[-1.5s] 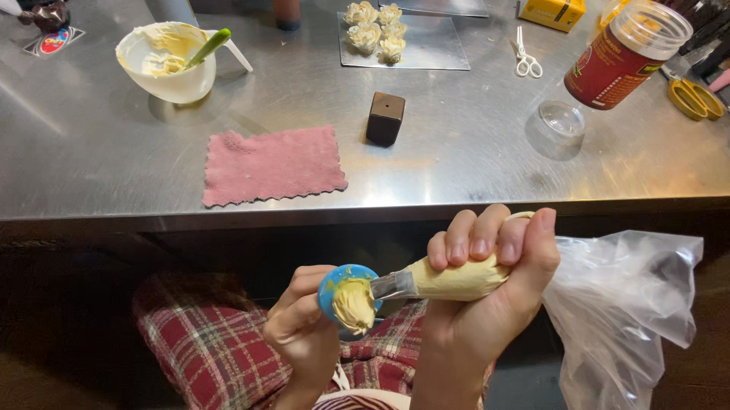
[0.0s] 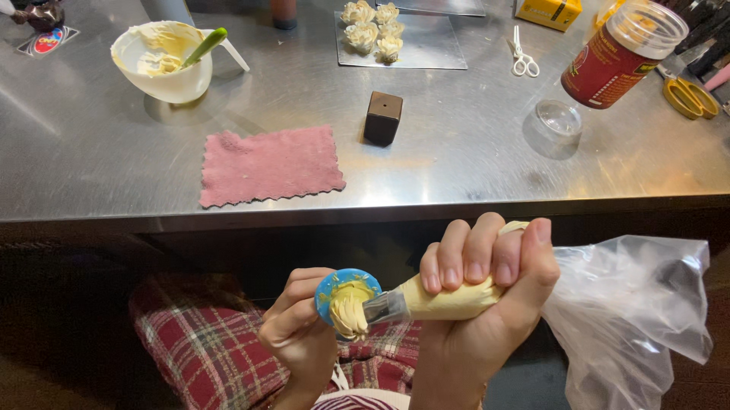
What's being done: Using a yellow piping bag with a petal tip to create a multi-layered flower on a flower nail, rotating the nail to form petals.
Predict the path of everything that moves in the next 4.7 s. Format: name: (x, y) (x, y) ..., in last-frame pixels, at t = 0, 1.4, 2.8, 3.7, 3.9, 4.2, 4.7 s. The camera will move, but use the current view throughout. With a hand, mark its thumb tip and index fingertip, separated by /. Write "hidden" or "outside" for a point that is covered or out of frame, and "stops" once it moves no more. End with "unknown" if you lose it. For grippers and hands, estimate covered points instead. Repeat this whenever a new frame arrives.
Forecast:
piping bag of yellow cream: (473, 296) (472, 302) (462, 290) (471, 299) (467, 295) (471, 278) (476, 274)
blue flower nail with cream flower: (348, 301) (347, 301) (341, 299) (342, 304) (340, 304) (333, 300) (348, 292)
left hand: (346, 299)/(342, 306) (348, 297)/(341, 307) (340, 295)/(334, 306) (344, 297)/(332, 311) (344, 299)/(334, 310) (330, 294)/(330, 310) (347, 293)/(345, 297)
right hand: (543, 226)/(499, 283) (540, 229)/(493, 288) (531, 220)/(484, 273) (537, 229)/(492, 285) (532, 225)/(488, 279) (536, 220)/(489, 264) (542, 211)/(494, 258)

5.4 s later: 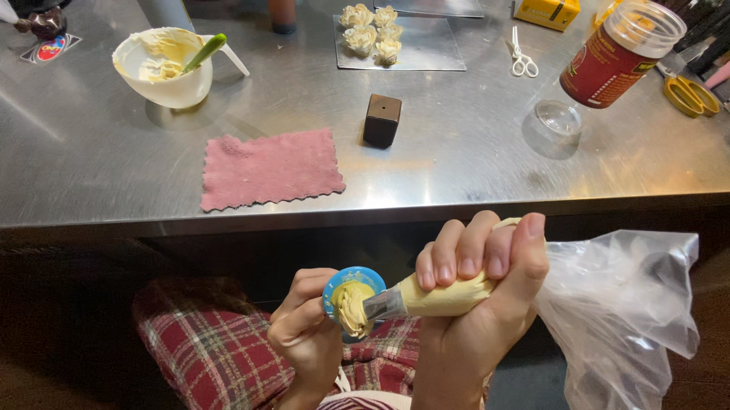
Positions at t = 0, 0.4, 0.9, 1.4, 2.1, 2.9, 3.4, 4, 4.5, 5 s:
blue flower nail with cream flower: (354, 297) (353, 298) (351, 300) (350, 301) (351, 299) (346, 303) (347, 307) (350, 304) (348, 304) (341, 306)
left hand: (356, 298)/(350, 298) (350, 297)/(348, 299) (353, 300)/(347, 304) (345, 298)/(345, 303) (348, 298)/(343, 305) (343, 300)/(340, 309) (344, 302)/(340, 310) (343, 300)/(340, 308) (344, 298)/(339, 308) (343, 298)/(332, 315)
right hand: (538, 221)/(492, 275) (540, 227)/(494, 284) (537, 218)/(493, 270) (538, 220)/(488, 270) (541, 231)/(494, 286) (535, 223)/(492, 278) (532, 220)/(486, 273) (541, 231)/(496, 289) (539, 230)/(495, 287) (524, 216)/(485, 269)

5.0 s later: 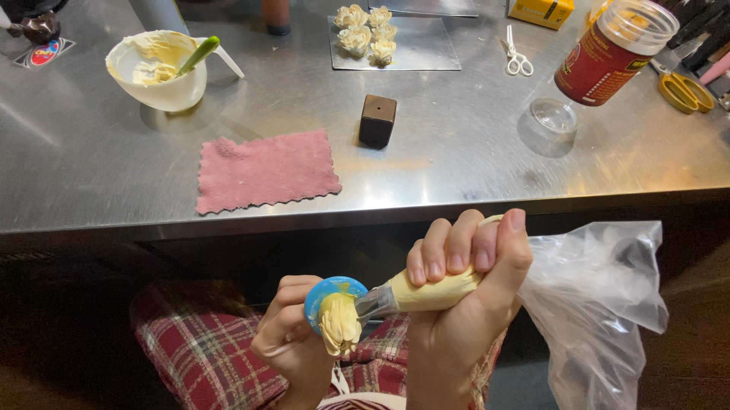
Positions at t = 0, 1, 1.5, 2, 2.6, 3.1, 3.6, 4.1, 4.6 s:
piping bag of yellow cream: (459, 287) (540, 231) (545, 228) (538, 229) (476, 220) (431, 219) (486, 226) (507, 220) (510, 220)
blue flower nail with cream flower: (338, 307) (381, 74) (375, 69) (379, 89) stops
pink cloth: (268, 171) (268, 171) (268, 171) (268, 171) (284, 191) (391, 241) (191, 170) (276, 173) (276, 173)
left hand: (340, 299)/(330, 316) (379, 99)/(374, 79) (376, 89)/(370, 75) (378, 104)/(367, 93) (318, 185)/(323, 193) (374, 259)/(381, 249) (286, 149)/(279, 132) (373, 114)/(365, 94) (374, 107)/(379, 89)
right hand: (519, 215)/(481, 268) (594, 194)/(560, 220) (593, 192)/(562, 220) (583, 193)/(554, 220) (516, 181)/(487, 204) (458, 176)/(440, 203) (523, 182)/(501, 209) (540, 183)/(518, 209) (543, 182)/(520, 209)

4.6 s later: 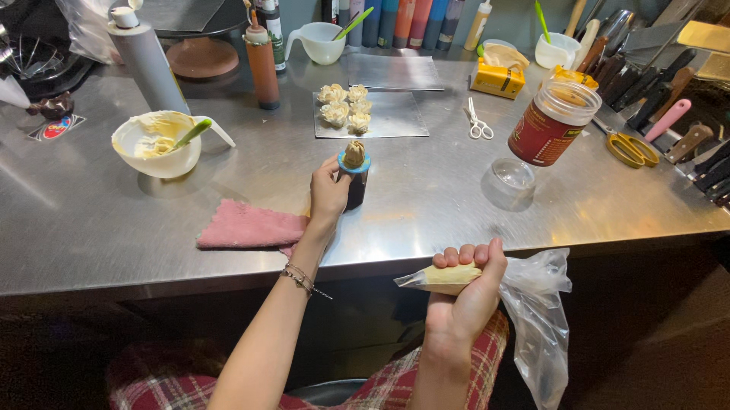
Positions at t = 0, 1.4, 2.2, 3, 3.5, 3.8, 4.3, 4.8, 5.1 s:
piping bag of yellow cream: (472, 274) (415, 307) (396, 339) (389, 336) (393, 350) (396, 353) (398, 350) (398, 345) (396, 338)
blue flower nail with cream flower: (355, 158) (297, 364) (282, 382) (286, 382) (288, 382) (290, 382) (290, 382) (290, 385) (288, 388)
left hand: (352, 171)/(357, 156) (310, 365)/(310, 354) (271, 384)/(285, 368) (276, 384)/(291, 368) (304, 379)/(297, 384) (307, 380)/(298, 389) (306, 379)/(299, 390) (305, 385)/(299, 385) (290, 390)/(295, 390)
right hand: (498, 240)/(480, 264) (442, 255)/(428, 286) (433, 277)/(410, 318) (419, 273)/(399, 314) (428, 281)/(406, 325) (433, 284)/(410, 329) (437, 282)/(412, 326) (437, 278)/(412, 321) (432, 275)/(409, 318)

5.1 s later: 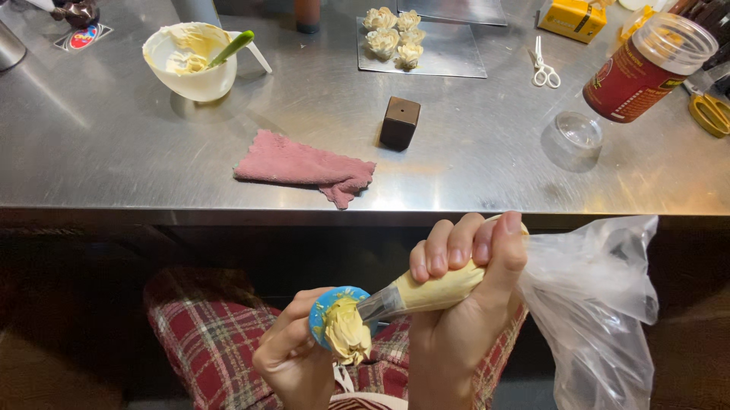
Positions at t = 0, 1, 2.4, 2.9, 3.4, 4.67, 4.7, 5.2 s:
piping bag of yellow cream: (462, 281) (468, 298) (462, 284) (460, 290) (467, 299) (456, 286) (456, 285) (464, 276)
left hand: (332, 322)/(337, 321) (356, 317)/(344, 319) (350, 325)/(343, 325) (349, 323)/(341, 323) (352, 315)/(343, 320) (346, 319)/(336, 322) (344, 321)/(336, 322) (329, 314)/(333, 313)
right hand: (515, 217)/(479, 261) (525, 228)/(488, 274) (515, 219)/(480, 261) (513, 222)/(477, 267) (520, 227)/(487, 274) (502, 218)/(471, 263) (501, 218)/(471, 261) (519, 215)/(483, 255)

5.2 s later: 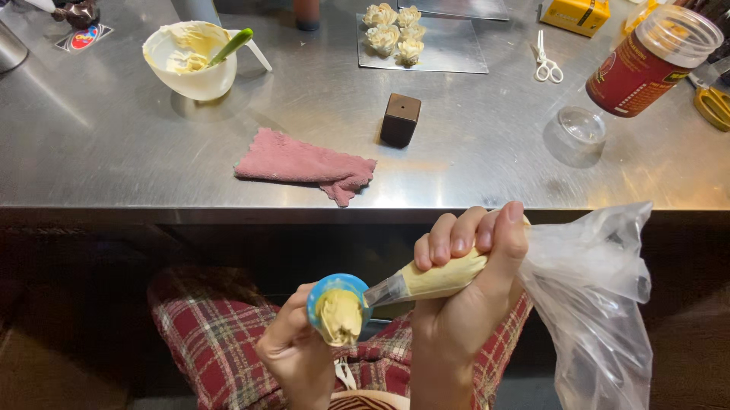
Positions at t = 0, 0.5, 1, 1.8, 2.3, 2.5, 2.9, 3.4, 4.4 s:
piping bag of yellow cream: (463, 271) (462, 282) (466, 296) (470, 296) (462, 284) (462, 275) (462, 287) (467, 296) (461, 290)
left hand: (329, 311)/(333, 310) (338, 311)/(339, 318) (343, 311)/(345, 318) (347, 314)/(341, 322) (352, 316)/(343, 319) (338, 319)/(337, 323) (345, 318)/(340, 316) (349, 310)/(344, 319) (350, 309)/(343, 317)
right hand: (518, 209)/(482, 250) (517, 214)/(482, 259) (522, 221)/(488, 268) (530, 223)/(492, 269) (514, 215)/(482, 259) (515, 213)/(480, 253) (518, 218)/(480, 263) (525, 223)/(488, 268) (516, 217)/(482, 262)

